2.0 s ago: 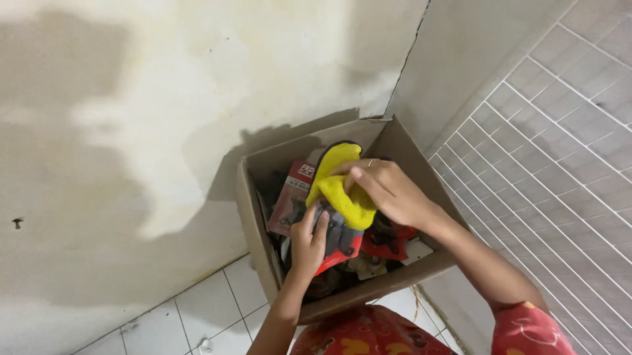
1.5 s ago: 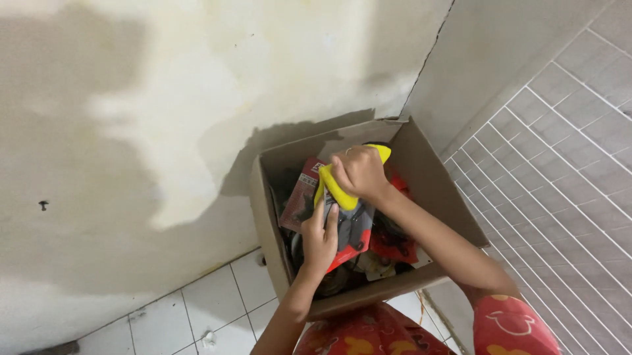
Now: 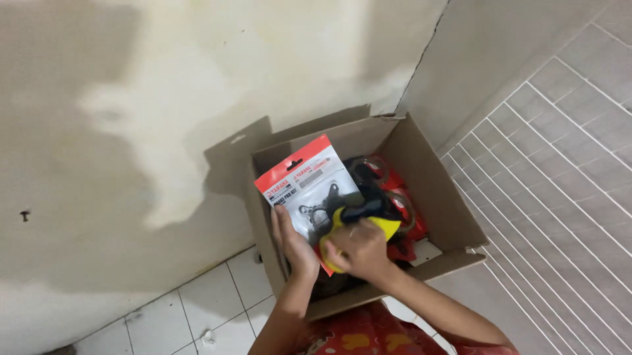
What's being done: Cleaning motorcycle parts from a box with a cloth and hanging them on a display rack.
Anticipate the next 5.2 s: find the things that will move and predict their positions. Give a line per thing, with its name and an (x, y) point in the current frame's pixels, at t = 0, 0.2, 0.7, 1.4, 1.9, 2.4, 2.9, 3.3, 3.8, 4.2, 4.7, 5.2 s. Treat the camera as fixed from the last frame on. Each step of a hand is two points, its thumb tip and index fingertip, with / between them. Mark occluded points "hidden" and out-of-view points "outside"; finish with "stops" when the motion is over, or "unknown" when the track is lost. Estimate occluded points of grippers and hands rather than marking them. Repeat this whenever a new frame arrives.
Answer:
yellow cloth with black trim: (360, 225) (371, 215) (433, 272) outside outside outside outside outside (570, 231) (402, 258) (431, 231) (457, 218)
red and grey Yamaha brake pad pack: (314, 202) (313, 198) (429, 186) hidden hidden hidden outside outside hidden hidden hidden hidden
red Federal Parts brake pad pack: (305, 204) (305, 204) (305, 204) (305, 204) (305, 204) (305, 204) (305, 204) (305, 204) (305, 204) (319, 213) (311, 207) (315, 203)
left hand: (276, 208)/(285, 192) (271, 210)/(278, 193) (352, 162)/(361, 147) outside unknown
right hand: (330, 236)/(340, 239) (340, 242)/(347, 242) (432, 238)/(424, 232) outside unknown

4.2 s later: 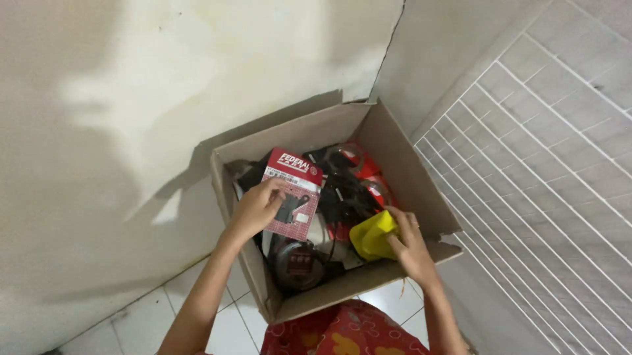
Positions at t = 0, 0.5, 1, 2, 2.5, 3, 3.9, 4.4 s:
yellow cloth with black trim: (374, 237) (402, 208) (428, 195) (432, 202) (432, 203) (432, 202) (357, 259) (376, 252)
red and grey Yamaha brake pad pack: hidden hidden hidden (372, 195) (372, 195) (368, 202) (340, 180) (324, 204)
red Federal Parts brake pad pack: (291, 194) (283, 190) (283, 183) (208, 226) stops
brake shoe pack with white card back: (355, 179) (355, 179) (355, 179) (359, 147) (337, 164) stops
left hand: (282, 195)/(285, 186) (279, 203)/(268, 173) (283, 183)/(276, 161) (331, 154)/(345, 152) (349, 189)/(357, 184) (346, 231)/(344, 225) (288, 197)/(293, 182) (247, 240)/(289, 215)
right hand: (390, 232)/(387, 208) (413, 215)/(420, 203) (446, 212)/(465, 203) (450, 218)/(466, 207) (450, 217)/(466, 208) (451, 217)/(467, 206) (383, 228)/(384, 215) (391, 195)/(375, 187)

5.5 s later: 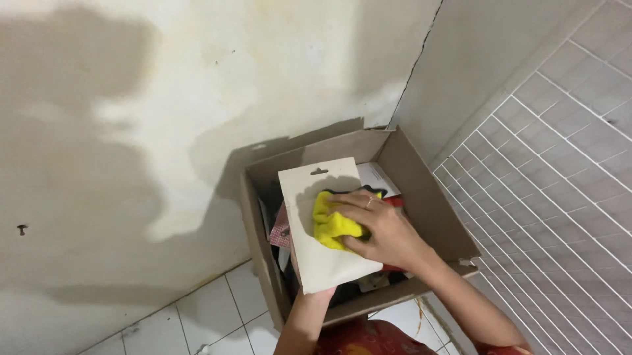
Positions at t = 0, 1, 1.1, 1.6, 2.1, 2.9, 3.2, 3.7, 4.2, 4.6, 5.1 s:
yellow cloth with black trim: (338, 219) (328, 188) (330, 192) (316, 176) (298, 210) (303, 253) (319, 232) (309, 207) (304, 251) (315, 193) (316, 270)
red and grey Yamaha brake pad pack: (331, 225) (342, 232) (342, 234) (334, 227) (323, 219) (308, 212) (294, 215) (330, 228) (320, 216) (326, 231) (318, 213)
left hand: (298, 220)/(313, 197) (309, 217)/(332, 200) (308, 219)/(331, 202) (302, 211)/(316, 190) (283, 223)/(300, 203) (271, 236)/(295, 225) (261, 223)/(284, 202) (291, 218)/(304, 197) (279, 223)/(304, 210) (291, 223)/(309, 199) (281, 228)/(307, 206)
right hand: (348, 237)/(335, 208) (315, 213)/(308, 192) (314, 207)/(310, 186) (303, 196)/(299, 174) (279, 232)/(271, 205) (288, 271)/(283, 242) (303, 240)/(299, 217) (293, 203)/(290, 183) (292, 255)/(292, 226) (302, 180)/(308, 158) (311, 269)/(310, 240)

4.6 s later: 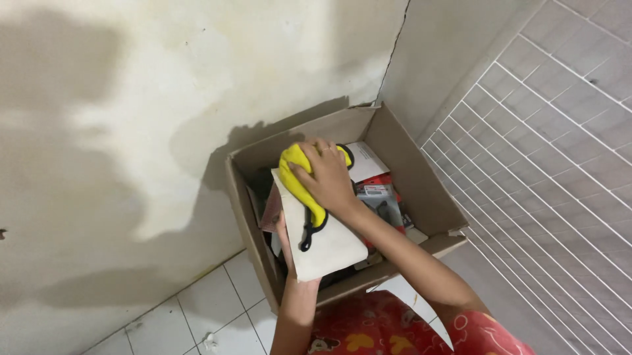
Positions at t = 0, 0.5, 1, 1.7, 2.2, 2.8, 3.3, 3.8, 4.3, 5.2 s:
yellow cloth with black trim: (306, 179) (312, 257) (330, 247) (386, 193) (368, 223) (341, 259) (330, 259) (330, 263) (325, 262) (312, 281)
red and grey Yamaha brake pad pack: (319, 217) (309, 200) (300, 203) (345, 221) (318, 170) (280, 208) (285, 207) (291, 205) (290, 201) (309, 209)
left hand: (284, 211)/(301, 186) (273, 217)/(299, 193) (271, 218)/(291, 191) (322, 220)/(319, 204) (307, 198)/(262, 183) (242, 229)/(275, 176) (240, 229)/(280, 173) (250, 222)/(299, 176) (244, 217)/(297, 168) (259, 206)/(298, 177)
right hand: (291, 167)/(297, 144) (306, 257)/(304, 227) (328, 245)/(328, 218) (378, 172)/(384, 154) (359, 218)/(366, 203) (336, 269)/(334, 242) (325, 282)/(319, 251) (326, 288)/(318, 238) (325, 286)/(324, 253) (310, 305)/(300, 255)

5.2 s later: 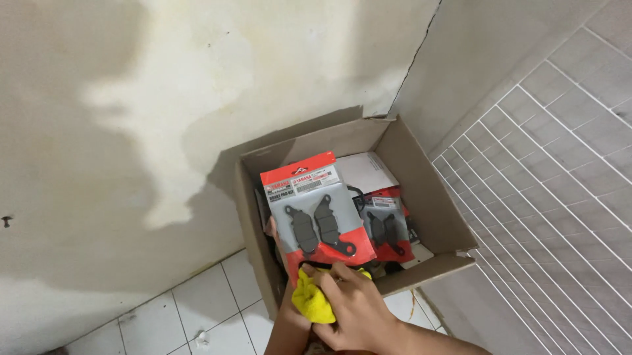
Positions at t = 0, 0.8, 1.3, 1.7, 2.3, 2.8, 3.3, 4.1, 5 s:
yellow cloth with black trim: (318, 293) (322, 222) (325, 212) (328, 196) (312, 203) (302, 195) (304, 222) (310, 207) (317, 194)
red and grey Yamaha brake pad pack: (317, 219) (320, 225) (321, 225) (320, 225) (319, 219) (322, 222) (317, 220) (311, 215) (348, 238)
left hand: (267, 214)/(308, 187) (281, 222)/(313, 195) (284, 216)/(302, 195) (275, 214)/(289, 195) (278, 214)/(296, 191) (280, 209)/(296, 187) (286, 219)/(299, 198) (276, 220)/(291, 198) (331, 230)/(335, 214)
right hand: (315, 318)/(307, 266) (296, 261)/(287, 226) (300, 231)/(298, 202) (306, 203)/(308, 182) (287, 223)/(281, 194) (279, 204)/(272, 173) (288, 224)/(282, 208) (292, 210)/(290, 193) (302, 229)/(298, 216)

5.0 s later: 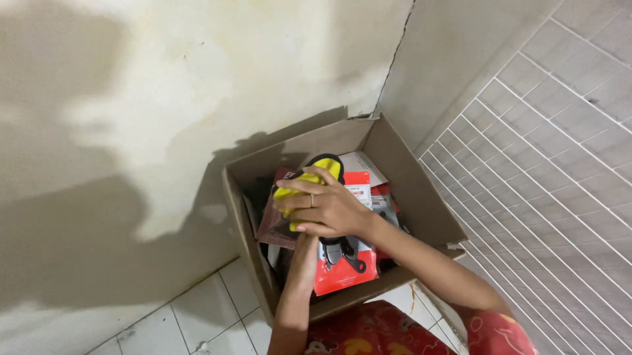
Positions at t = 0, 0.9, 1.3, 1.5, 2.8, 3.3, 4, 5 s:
yellow cloth with black trim: (308, 192) (328, 164) (336, 156) (329, 175) (344, 187) (351, 186) (383, 218) outside
red and grey Yamaha brake pad pack: (341, 234) (338, 236) (336, 215) (336, 224) (318, 224) (326, 229) (316, 222) outside
left hand: (323, 227)/(327, 210) (329, 225)/(331, 220) (325, 227)/(326, 210) (326, 230)/(325, 211) (311, 220)/(311, 212) (315, 228)/(313, 218) (292, 220)/(289, 210) outside
right hand: (294, 229)/(289, 215) (300, 192)/(313, 189) (356, 126)/(330, 140) (322, 163)/(316, 175) (362, 177)/(351, 174) (379, 178)/(364, 166) (382, 209)/(384, 200) outside

